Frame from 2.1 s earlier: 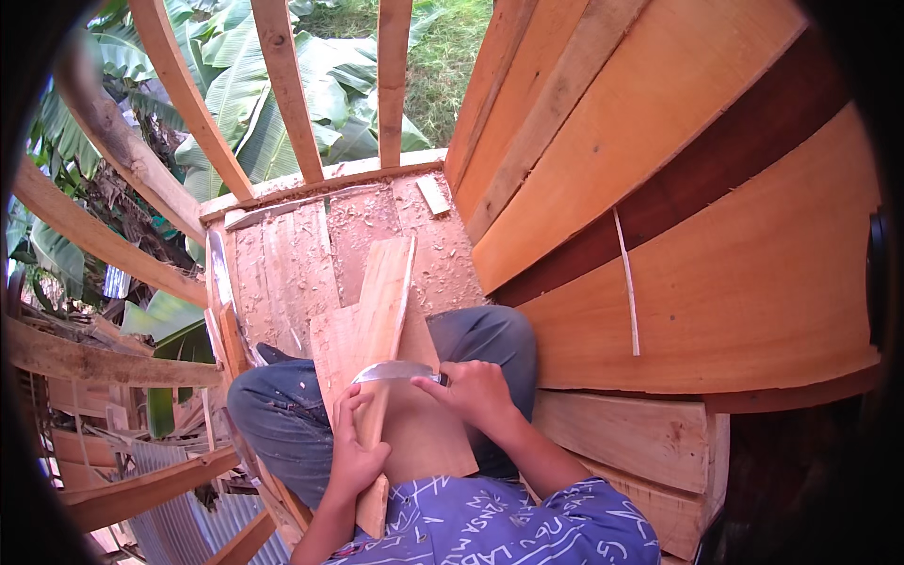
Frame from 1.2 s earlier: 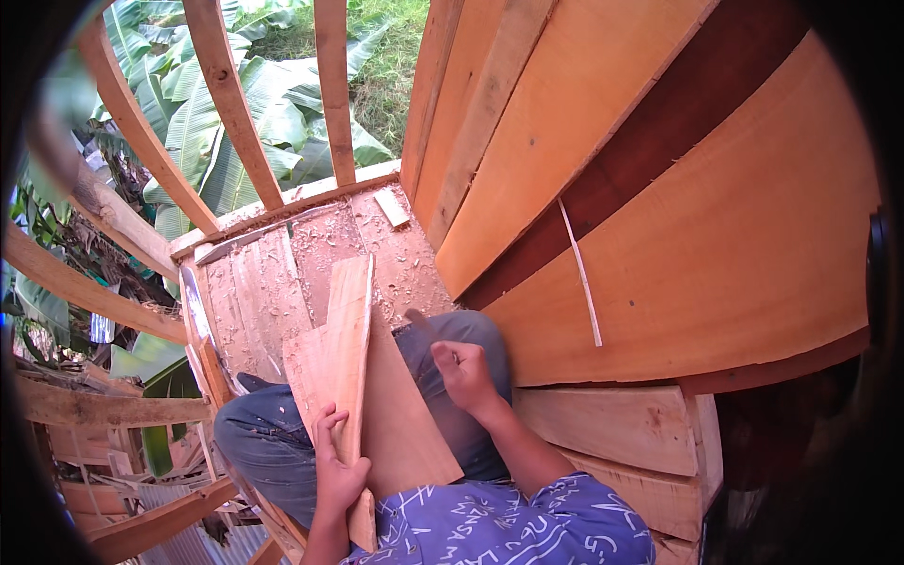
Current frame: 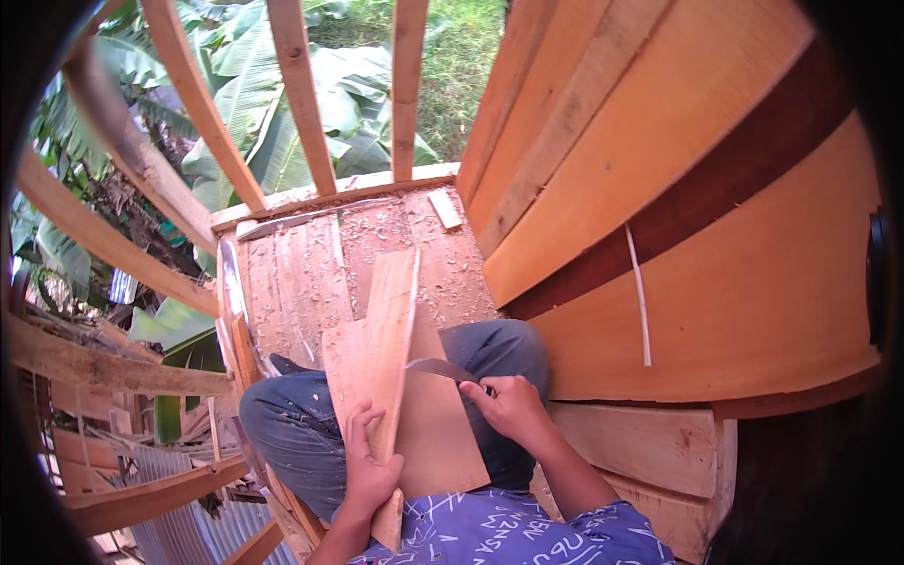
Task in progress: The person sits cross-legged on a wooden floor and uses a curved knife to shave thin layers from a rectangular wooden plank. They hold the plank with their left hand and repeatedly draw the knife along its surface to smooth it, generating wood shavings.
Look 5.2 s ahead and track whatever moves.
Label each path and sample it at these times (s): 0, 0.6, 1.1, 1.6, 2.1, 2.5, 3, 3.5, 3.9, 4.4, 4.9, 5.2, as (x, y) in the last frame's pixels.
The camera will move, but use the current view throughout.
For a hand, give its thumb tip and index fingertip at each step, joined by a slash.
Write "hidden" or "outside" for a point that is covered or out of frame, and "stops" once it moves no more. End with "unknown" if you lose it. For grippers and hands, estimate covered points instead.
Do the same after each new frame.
curved knife: (452, 371) (444, 374) (450, 342) (430, 389) (437, 353) (441, 355) (442, 351) (432, 352) (423, 340) (442, 310) (416, 359) (430, 318)
right hand: (464, 386)/(484, 401) (453, 386)/(474, 398) (466, 352)/(470, 376) (439, 401)/(467, 406) (446, 369)/(486, 374) (448, 366)/(488, 370) (447, 360)/(484, 364) (440, 365)/(476, 369) (425, 365)/(460, 363) (449, 326)/(473, 340) (433, 354)/(454, 358) (429, 352)/(452, 359)

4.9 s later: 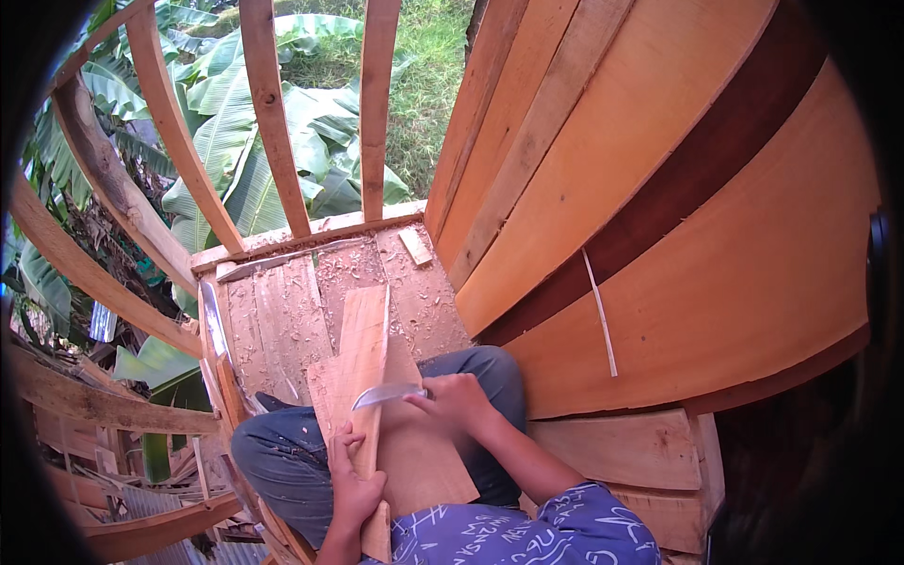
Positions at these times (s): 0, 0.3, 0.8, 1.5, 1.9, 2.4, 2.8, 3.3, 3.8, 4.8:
curved knife: (398, 391) (409, 352) (415, 346) (375, 406) (423, 271) (391, 393) (401, 409) (401, 404) (393, 417) (421, 415)
narrow wooden plank: (360, 398) (367, 396) (363, 402) (359, 401) (354, 400) (359, 399) (360, 398) (359, 397) (354, 401) (371, 416)
left hand: (377, 474)/(363, 441) (382, 470)/(367, 437) (382, 477)/(365, 444) (376, 475)/(362, 444) (367, 479)/(355, 446) (369, 481)/(360, 446) (371, 481)/(361, 446) (371, 480)/(362, 446) (372, 484)/(358, 452) (384, 491)/(372, 456)
right hand: (414, 386)/(435, 388) (410, 384)/(433, 389) (422, 359)/(439, 372) (389, 414)/(413, 411) (427, 288)/(428, 328) (406, 405)/(421, 420) (413, 420)/(436, 428) (414, 410)/(436, 425) (406, 427)/(434, 433) (424, 420)/(461, 418)

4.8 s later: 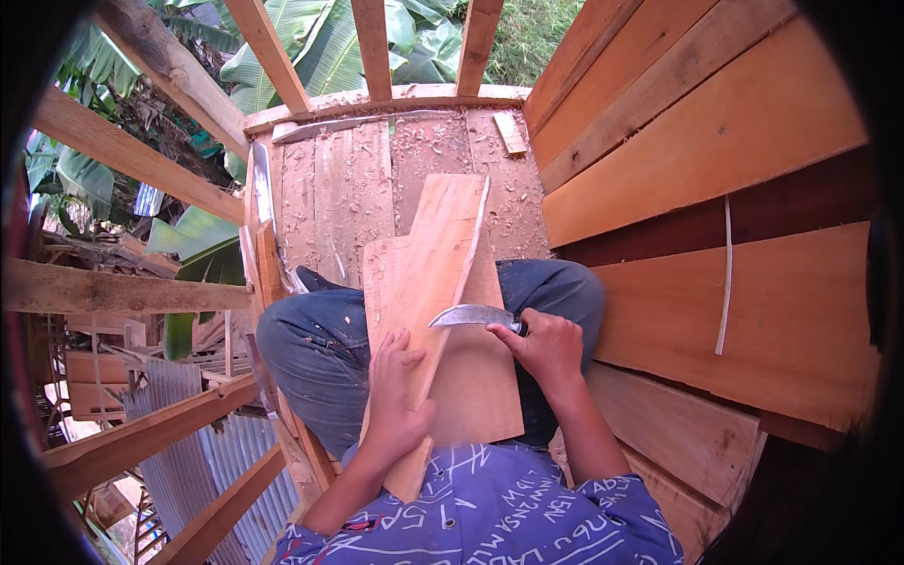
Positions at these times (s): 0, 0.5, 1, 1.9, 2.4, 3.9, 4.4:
curved knife: (484, 316) (474, 316) (552, 235) (508, 266) (496, 280) (520, 238) (500, 184)
narrow wooden plank: (428, 308) (425, 301) (430, 307) (432, 306) (435, 306) (431, 297) (409, 293)
left hand: (423, 399)/(420, 356) (421, 401)/(417, 356) (414, 410)/(414, 369) (416, 408)/(419, 368) (419, 403)/(423, 363) (413, 401)/(414, 361) (393, 395)/(390, 346)
right hand: (488, 324)/(527, 330) (484, 322)/(522, 328) (546, 262)/(568, 283) (512, 291)/(541, 305) (507, 296)/(537, 305) (517, 274)/(528, 293) (483, 203)/(486, 217)

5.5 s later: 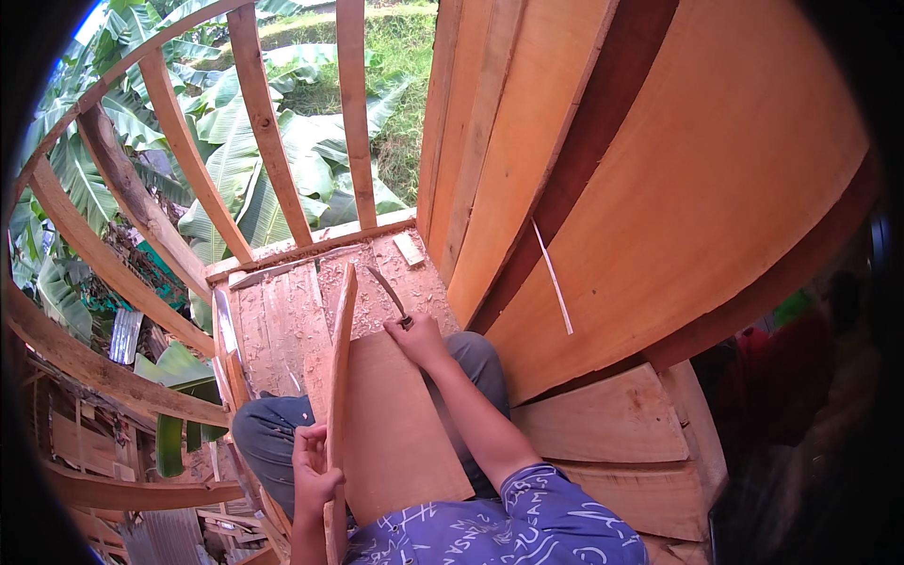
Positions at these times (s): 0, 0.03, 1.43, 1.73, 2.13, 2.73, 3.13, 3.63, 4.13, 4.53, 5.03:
curved knife: (393, 297) (394, 295) (377, 369) (379, 363) (355, 404) (358, 383) (400, 320) (371, 380) (367, 401) (381, 368) (405, 321)
left hand: (339, 476)/(323, 433) (340, 475)/(325, 433) (359, 475)/(349, 431) (357, 471)/(345, 431) (352, 473)/(341, 430) (351, 474)/(339, 433) (356, 474)/(347, 433) (350, 472)/(340, 428) (356, 469)/(345, 428) (361, 470)/(351, 429) (363, 470)/(353, 435)
right hand: (387, 321)/(397, 327) (388, 319)/(398, 326) (375, 389)/(408, 388) (374, 378)/(406, 377) (364, 392)/(395, 388) (372, 373)/(394, 373) (395, 346)/(414, 355) (376, 390)/(402, 387) (374, 394)/(411, 390) (380, 381)/(413, 379) (404, 347)/(428, 357)

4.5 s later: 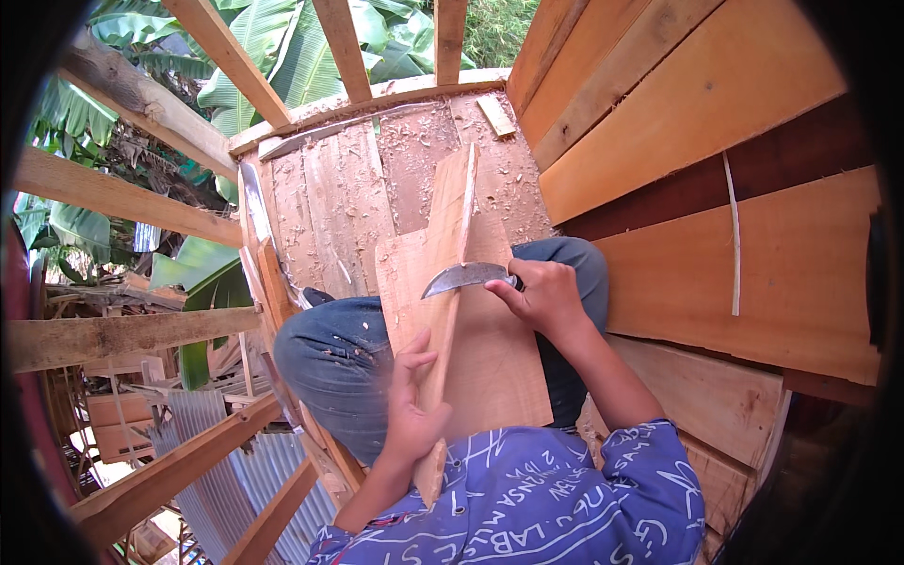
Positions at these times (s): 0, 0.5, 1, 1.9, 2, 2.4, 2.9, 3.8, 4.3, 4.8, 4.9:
curved knife: (477, 274) (513, 214) (498, 244) (520, 208) (514, 210) (488, 278) (533, 222) (476, 279) (513, 220) (505, 236) (502, 238)
narrow wooden plank: (441, 299) (442, 298) (435, 292) (422, 295) (426, 296) (441, 295) (440, 298) (438, 298) (438, 299) (443, 311) (444, 313)
left hand: (440, 404)/(435, 356) (443, 405)/(435, 363) (436, 404)/(427, 357) (420, 375)/(414, 314) (424, 376)/(418, 314) (442, 381)/(432, 323) (446, 391)/(430, 327) (446, 391)/(432, 332) (448, 392)/(432, 336) (453, 399)/(438, 346) (455, 399)/(440, 346)
right hand: (478, 295)/(515, 292) (510, 250)/(532, 264) (510, 252)/(522, 272) (519, 242)/(516, 250) (521, 239)/(513, 253) (504, 287)/(517, 297) (527, 245)/(544, 263) (486, 294)/(515, 297) (523, 236)/(538, 256) (515, 252)/(534, 268) (513, 255)/(534, 271)

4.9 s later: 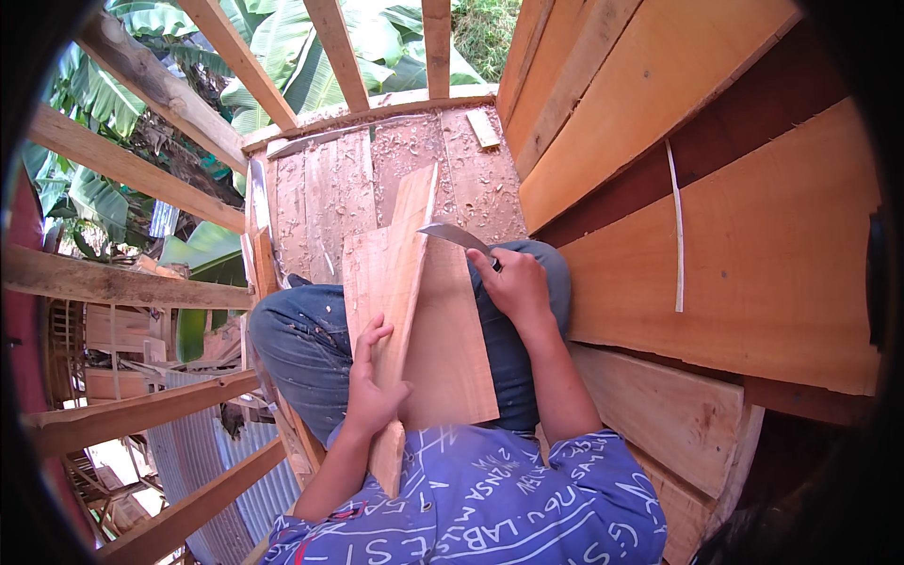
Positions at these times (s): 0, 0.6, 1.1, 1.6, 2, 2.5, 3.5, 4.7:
curved knife: (463, 237) (448, 271) (445, 272) (445, 275) (449, 266) (436, 272) (410, 301) (499, 188)
right hand: (470, 253)/(495, 272) (456, 284)/(486, 290) (456, 283)/(487, 295) (451, 291)/(480, 305) (450, 287)/(480, 301) (435, 291)/(467, 302) (429, 287)/(459, 293) (471, 207)/(475, 224)

